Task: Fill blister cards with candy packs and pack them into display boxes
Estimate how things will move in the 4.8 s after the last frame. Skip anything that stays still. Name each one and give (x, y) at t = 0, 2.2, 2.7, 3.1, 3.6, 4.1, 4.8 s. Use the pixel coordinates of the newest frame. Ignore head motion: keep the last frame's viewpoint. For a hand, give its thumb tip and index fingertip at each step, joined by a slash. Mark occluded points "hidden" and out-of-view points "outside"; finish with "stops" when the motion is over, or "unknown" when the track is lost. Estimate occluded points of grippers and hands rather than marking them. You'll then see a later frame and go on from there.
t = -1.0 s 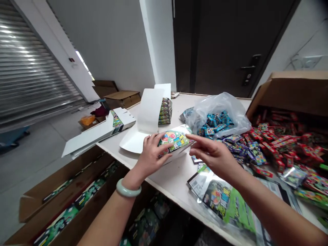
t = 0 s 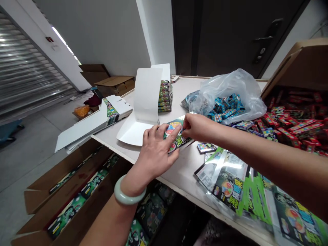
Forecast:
closed printed display box: (175, 135) (152, 198) (158, 185) hidden hidden hidden hidden
open white display box: (143, 118) (143, 118) (143, 118) (143, 118) (144, 121) (174, 134) (174, 133)
left hand: (176, 149)/(179, 128) (139, 209)/(143, 209) (152, 186)/(155, 184) unknown
right hand: (185, 134)/(185, 130) (165, 186)/(155, 171) (168, 184)/(155, 172) (167, 183)/(153, 172) (158, 193)/(153, 171) (216, 207)/(207, 203) (231, 165)/(233, 154)

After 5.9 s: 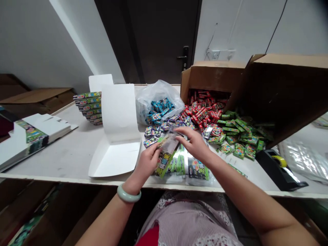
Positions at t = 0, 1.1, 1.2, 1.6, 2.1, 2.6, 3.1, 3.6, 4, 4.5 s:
black and green blister card: (167, 153) (182, 160) (185, 163) (189, 171) (190, 169) (188, 168) (191, 170) (194, 168) (196, 169) (192, 170)
left hand: (162, 149)/(165, 144) (173, 144)/(172, 139) (176, 150)/(173, 140) (180, 158)/(181, 153) (184, 155)/(183, 153) (182, 156)/(184, 157) (182, 159)/(184, 158) (183, 153)/(183, 153) (185, 154)/(185, 153) (188, 156)/(188, 157)
right hand: (177, 141)/(176, 135) (187, 174)/(189, 170) (192, 172)/(192, 162) (196, 158)/(197, 154) (195, 156)/(196, 156) (195, 156)/(195, 158) (196, 159)/(194, 158) (240, 155)/(238, 154) (242, 158)/(244, 162) (191, 153)/(194, 156)

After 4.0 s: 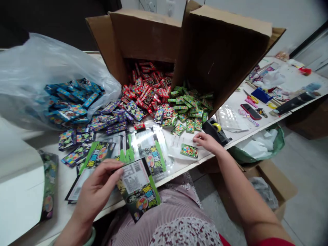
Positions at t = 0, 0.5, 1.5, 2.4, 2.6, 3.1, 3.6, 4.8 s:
black and green blister card: (138, 189) (133, 198) (113, 176) (125, 168) (120, 170) (116, 172) (118, 174) (132, 169)
green candy pack: (179, 128) (179, 128) (168, 125) (146, 152) (146, 152) (142, 157) (141, 173) (159, 157)
left hand: (123, 169)/(123, 168) (125, 174)/(126, 174) (89, 160)/(87, 153) (133, 160)/(131, 155) (129, 164)/(126, 161) (124, 168)/(123, 162) (127, 163)/(130, 160) (127, 188)/(124, 155)
right hand: (192, 139)/(193, 142) (129, 167)/(134, 169) (161, 125)/(163, 122) (150, 147)/(147, 139) (145, 154)/(142, 139) (144, 157)/(141, 149) (148, 185)/(119, 166) (164, 169)/(146, 157)

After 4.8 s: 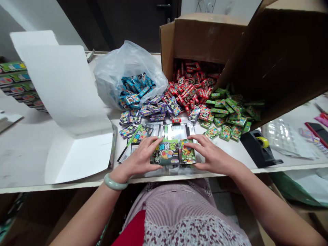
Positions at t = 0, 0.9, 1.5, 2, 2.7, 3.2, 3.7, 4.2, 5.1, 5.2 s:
black and green blister card: (168, 152) (164, 152) (165, 151) (164, 147) (160, 146) (161, 144) (167, 148) stops
green candy pack: (188, 152) (187, 144) (186, 151) hidden hidden hidden hidden hidden hidden hidden
red candy pack: (206, 114) (206, 114) (206, 114) (206, 114) (205, 112) (204, 114) (187, 144) hidden hidden hidden
purple candy pack: (194, 114) (194, 114) (194, 114) (194, 114) (194, 114) (194, 114) (194, 114) (194, 114) (185, 141) (183, 143)
left hand: (162, 166)/(164, 139) (161, 169)/(163, 140) (162, 165)/(161, 140) (161, 159)/(161, 137) (159, 155)/(159, 133) (161, 155)/(159, 132) (164, 163)/(165, 137) (161, 160)/(160, 136) (164, 159)/(162, 135) (163, 161)/(161, 137)
right hand: (196, 163)/(184, 146) (194, 155)/(185, 138) (182, 157)/(178, 140) (180, 140)/(177, 131) (206, 120)/(204, 115) (201, 121)/(202, 109) (190, 154)/(179, 137) (186, 132)/(182, 126) (185, 134)/(187, 130) (182, 136)/(184, 131)

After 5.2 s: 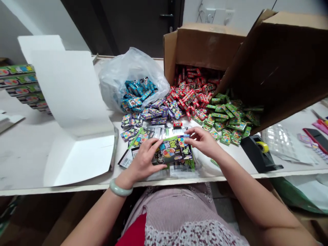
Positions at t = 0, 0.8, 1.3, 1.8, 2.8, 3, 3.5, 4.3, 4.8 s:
black and green blister card: (168, 150) (165, 150) (148, 143) (136, 144) (158, 149) (161, 150) (168, 155) (176, 175) (173, 177)
blue candy pack: hidden hidden hidden (140, 109) (181, 141) (188, 137) (185, 152) hidden hidden
left hand: (165, 164)/(163, 140) (165, 165)/(161, 141) (151, 159)/(139, 136) (139, 157)/(128, 137) (158, 161)/(157, 139) (159, 164)/(159, 140) (163, 170)/(164, 145) (169, 165)/(167, 149) (167, 153)/(168, 153)
right hand: (184, 140)/(186, 135) (181, 140)/(180, 137) (144, 115)/(142, 110) (138, 104)/(139, 105) (182, 151)/(181, 133) (187, 147)/(185, 128) (187, 168)/(176, 142) (185, 153)/(185, 150) (179, 154)/(183, 153)

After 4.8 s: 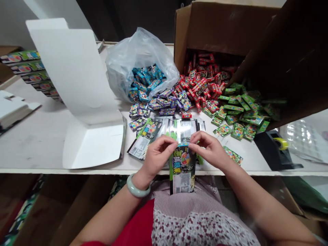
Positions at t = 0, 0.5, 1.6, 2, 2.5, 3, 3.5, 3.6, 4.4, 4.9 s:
black and green blister card: (183, 169) (183, 171) (183, 166) (185, 166) (185, 169) (183, 169) (111, 128) (94, 119) (102, 130) (102, 130)
left hand: (176, 145)/(178, 145) (177, 148)/(178, 151) (176, 145)/(176, 143) (178, 145)/(177, 143) (180, 148)/(181, 148) (181, 149)/(179, 146) (103, 146)/(103, 133) (82, 132)/(85, 123) (128, 138)/(127, 128) (136, 137)/(134, 132)
right hand: (189, 146)/(193, 145) (190, 148)/(192, 151) (230, 136)/(227, 135) (234, 140)/(235, 144) (184, 142)/(188, 146) (183, 144)/(186, 143) (185, 134)/(182, 134) (179, 137)/(179, 138) (178, 147)/(176, 148) (170, 143)/(168, 143)

